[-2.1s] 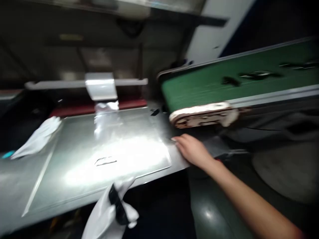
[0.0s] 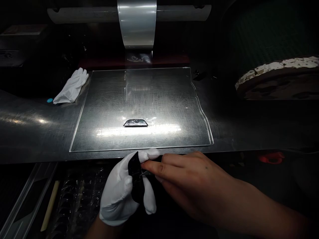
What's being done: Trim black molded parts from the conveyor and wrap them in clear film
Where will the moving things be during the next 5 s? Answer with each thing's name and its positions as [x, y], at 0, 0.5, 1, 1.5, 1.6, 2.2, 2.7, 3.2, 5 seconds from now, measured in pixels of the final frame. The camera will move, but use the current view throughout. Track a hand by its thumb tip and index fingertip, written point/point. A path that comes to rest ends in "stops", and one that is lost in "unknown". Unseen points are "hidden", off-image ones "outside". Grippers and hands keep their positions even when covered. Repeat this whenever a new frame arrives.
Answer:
black trapezoid molded part: [136, 177] [140, 178] [138, 178] [137, 177] [137, 175] [147, 178] [149, 175] [130, 161] [129, 159]
cream-handled craft knife: [147, 173] [150, 175] [149, 175] [154, 185] [163, 170] [154, 158] [157, 154] [158, 165] hidden
left hand: [132, 174]/[152, 153] [135, 174]/[154, 154] [133, 173]/[154, 153] [131, 172]/[147, 152] [134, 170]/[148, 151] [149, 176]/[157, 162] [150, 172]/[157, 162] [125, 156]/[131, 147] [128, 157]/[132, 146]
right hand: [161, 179]/[141, 166] [166, 182]/[143, 169] [164, 181]/[142, 166] [168, 188]/[147, 176] [176, 177]/[155, 163] [168, 164]/[153, 152] [171, 156]/[158, 144] [168, 170]/[162, 169] unknown

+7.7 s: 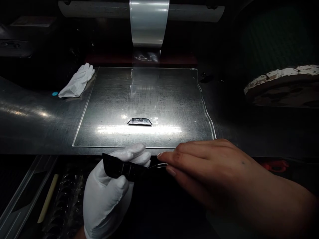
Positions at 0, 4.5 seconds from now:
cream-handled craft knife: [160, 165] [167, 180]
left hand: [130, 166]/[129, 151] [129, 173]/[128, 166]
right hand: [173, 170]/[161, 165] [171, 176]/[152, 169]

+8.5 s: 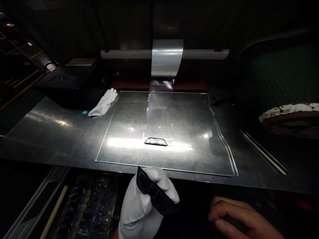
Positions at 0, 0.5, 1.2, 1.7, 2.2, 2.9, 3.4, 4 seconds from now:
black trapezoid molded part: [157, 193] [151, 187] [156, 131] stops
black trapezoid molded part: [156, 141] [156, 141] [156, 141] [156, 141] [156, 141] [156, 141] [151, 149] [142, 161]
cream-handled craft knife: [264, 153] [264, 153] [264, 153] [258, 151] [224, 141] [179, 138] [268, 155] [298, 168]
left hand: [149, 196]/[156, 178] [162, 191]/[157, 181] [162, 160]/[166, 148] unknown

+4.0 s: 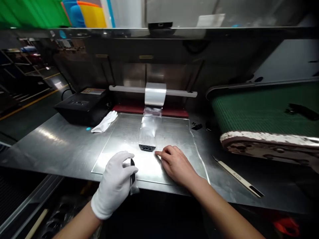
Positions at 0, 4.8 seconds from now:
left hand: [129, 169]/[136, 173] [150, 170]/[173, 176]
right hand: [165, 158]/[157, 153] [201, 166]/[198, 163]

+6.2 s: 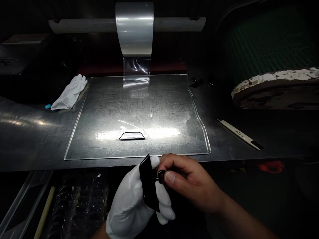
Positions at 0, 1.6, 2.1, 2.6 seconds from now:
black trapezoid molded part: [149, 183] hidden hidden [137, 177]
cream-handled craft knife: [240, 135] [240, 135] [240, 135] [222, 130]
right hand: [163, 174]/[160, 178] [282, 197]/[274, 183] outside [217, 132]/[208, 125]

